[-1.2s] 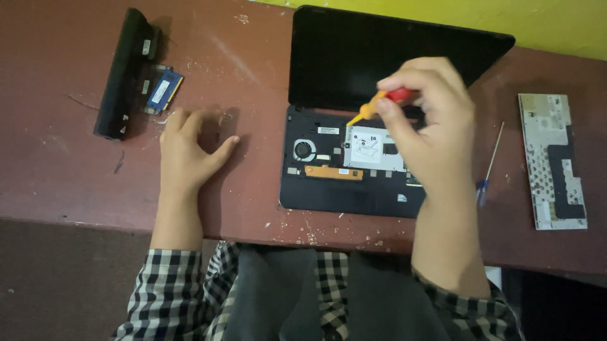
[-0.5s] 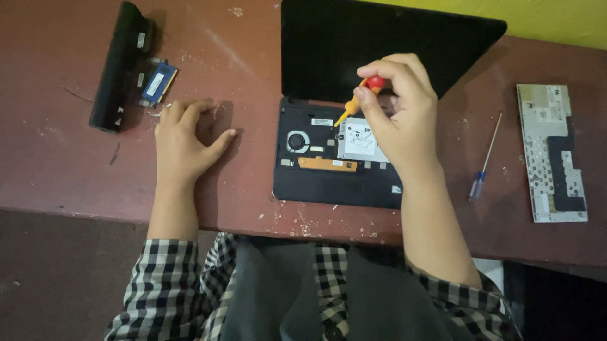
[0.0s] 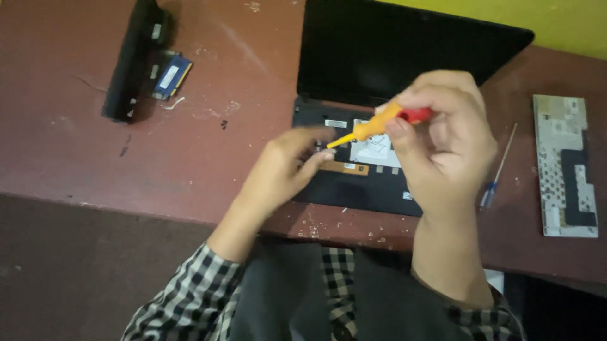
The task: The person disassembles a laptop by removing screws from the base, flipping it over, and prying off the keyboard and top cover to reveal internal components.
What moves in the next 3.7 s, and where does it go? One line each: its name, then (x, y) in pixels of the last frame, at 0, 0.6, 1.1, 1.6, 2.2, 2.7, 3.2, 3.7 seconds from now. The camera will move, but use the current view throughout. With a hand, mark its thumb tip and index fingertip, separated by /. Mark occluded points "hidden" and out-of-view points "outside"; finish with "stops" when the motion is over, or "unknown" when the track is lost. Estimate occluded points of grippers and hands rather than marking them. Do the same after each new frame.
orange screwdriver with red cap: (377, 124) (392, 106) (328, 93) (308, 94) (319, 94) stops
left hand: (332, 156)/(325, 138) (222, 120)/(227, 106) (226, 122)/(225, 114) (227, 123)/(224, 110) (229, 125)/(228, 119) stops
right hand: (396, 112)/(402, 99) (407, 93)/(417, 83) (331, 82)/(334, 69) (304, 93)/(297, 72) (330, 88)/(312, 63) (323, 93)/(307, 75) (315, 84)/(308, 75) (325, 84)/(306, 68)

